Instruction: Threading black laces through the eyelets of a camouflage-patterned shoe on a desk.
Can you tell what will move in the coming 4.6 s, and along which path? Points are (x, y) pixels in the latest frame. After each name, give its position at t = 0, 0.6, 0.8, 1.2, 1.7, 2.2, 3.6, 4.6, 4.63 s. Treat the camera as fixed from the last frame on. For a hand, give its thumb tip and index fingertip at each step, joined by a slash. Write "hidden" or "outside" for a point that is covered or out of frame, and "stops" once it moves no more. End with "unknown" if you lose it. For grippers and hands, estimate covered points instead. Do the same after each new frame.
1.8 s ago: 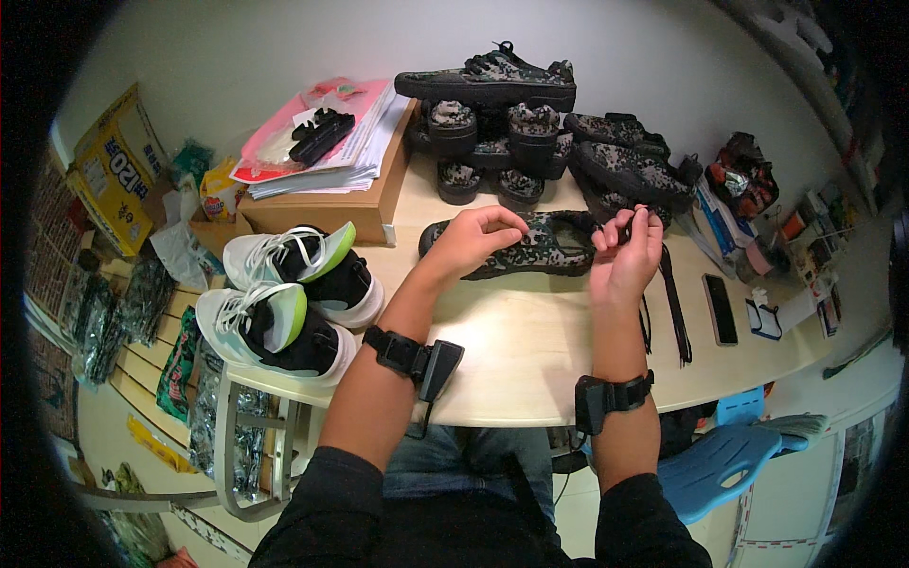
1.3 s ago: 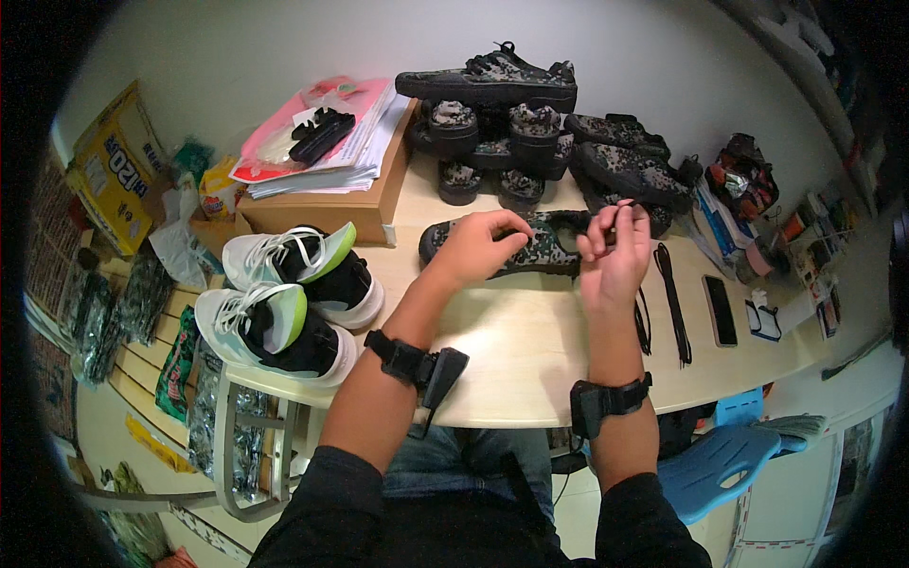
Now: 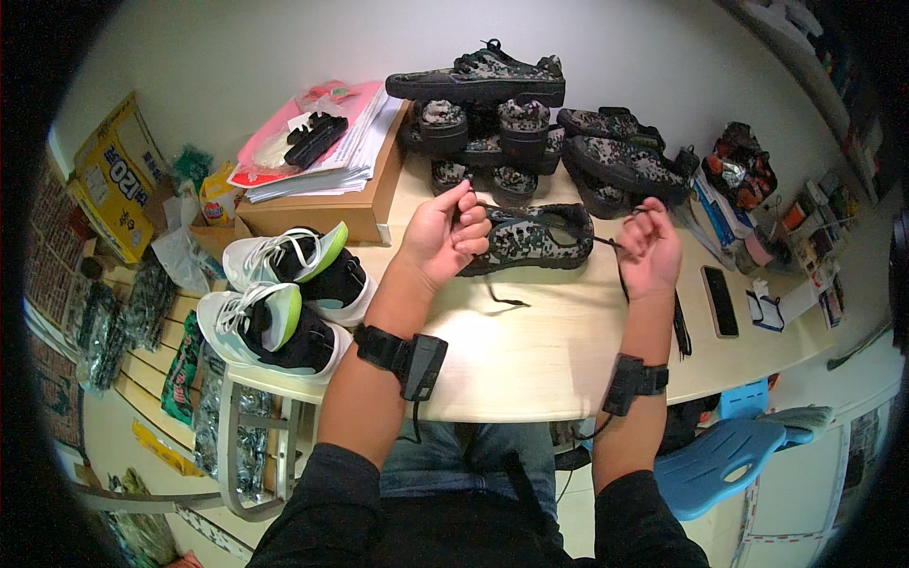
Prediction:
black shoelace: (547, 230) (500, 260) (508, 258) (557, 221) (523, 259) (523, 252) (553, 196) (531, 218) (532, 219)
left hand: (464, 182)/(462, 206) (488, 199)/(499, 216) (497, 204)/(506, 221) (499, 208)/(507, 222) (509, 219)/(524, 226) (511, 228)/(527, 227) (411, 180)/(409, 170) (519, 210)/(526, 213) (519, 210)/(525, 213)
right hand: (655, 209)/(650, 199) (511, 240)/(507, 216) (520, 235)/(519, 226) (621, 206)/(613, 205) (533, 231)/(523, 231) (536, 223)/(535, 235) (673, 225)/(676, 214) (546, 218)/(545, 208) (545, 218)/(544, 208)

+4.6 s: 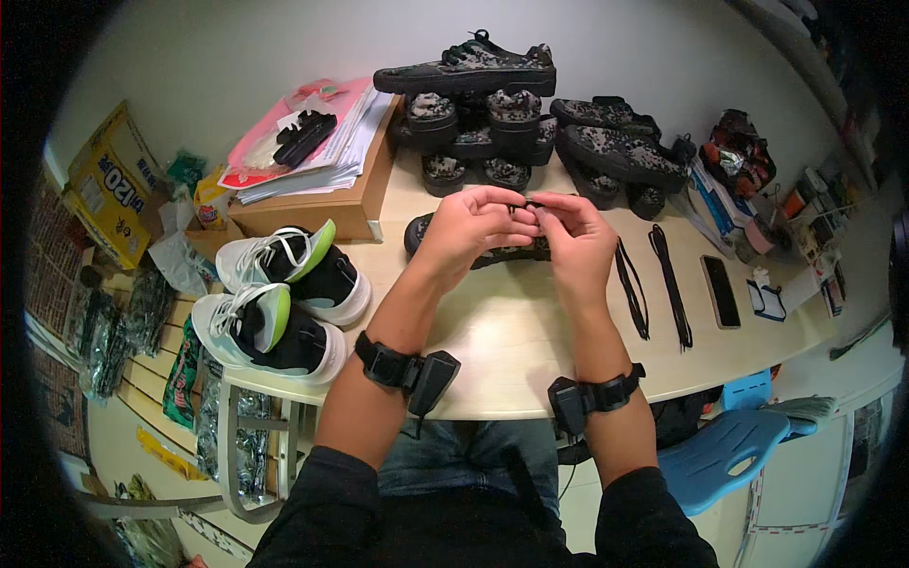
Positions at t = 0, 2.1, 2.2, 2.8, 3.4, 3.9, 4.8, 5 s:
camouflage canvas shoe: (503, 250) (503, 250) (503, 250) (503, 250) (503, 250) (495, 231) stops
black shoelace: (524, 209) (629, 240) (631, 244) (625, 274) (627, 283) stops
left hand: (513, 202)/(521, 205) (599, 267)/(608, 266) (611, 290)/(620, 286) (638, 336)/(643, 330) (589, 298)/(606, 284) (443, 214)/(435, 214) (423, 191)/(430, 204) (420, 193)/(430, 208)
right hand: (541, 209)/(540, 199) (650, 198)/(643, 202) (649, 201)/(644, 205) (615, 240)/(614, 232) (605, 228)/(603, 209) (506, 189)/(526, 184) (531, 197)/(532, 175) (533, 202)/(528, 180)

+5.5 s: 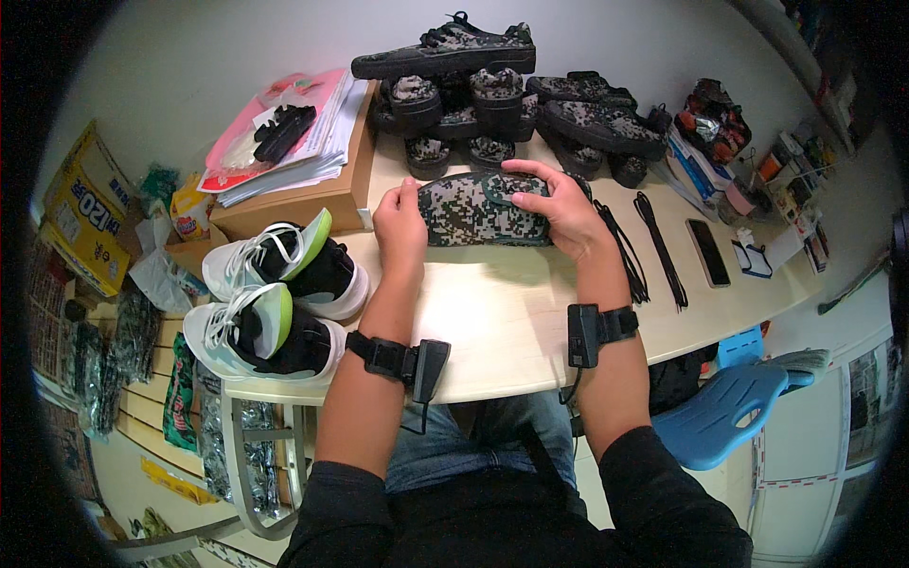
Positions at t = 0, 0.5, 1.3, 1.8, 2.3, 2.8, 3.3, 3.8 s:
camouflage canvas shoe: (483, 209) (484, 210) (498, 197) (495, 192) (654, 96) (659, 84) (641, 90) (641, 98)
left hand: (407, 179)/(418, 192) (409, 180)/(419, 194) (428, 176)/(434, 175) (376, 180)/(401, 185) (424, 180)/(450, 200) (485, 196)/(496, 200) (489, 197)/(502, 203) (492, 196)/(503, 201)
right hand: (512, 197)/(505, 166) (528, 250)/(508, 188) (549, 175)/(550, 155) (577, 215)/(569, 145) (689, 166)/(712, 157) (670, 98)/(693, 97) (648, 100)/(676, 97) (627, 123)/(679, 130)

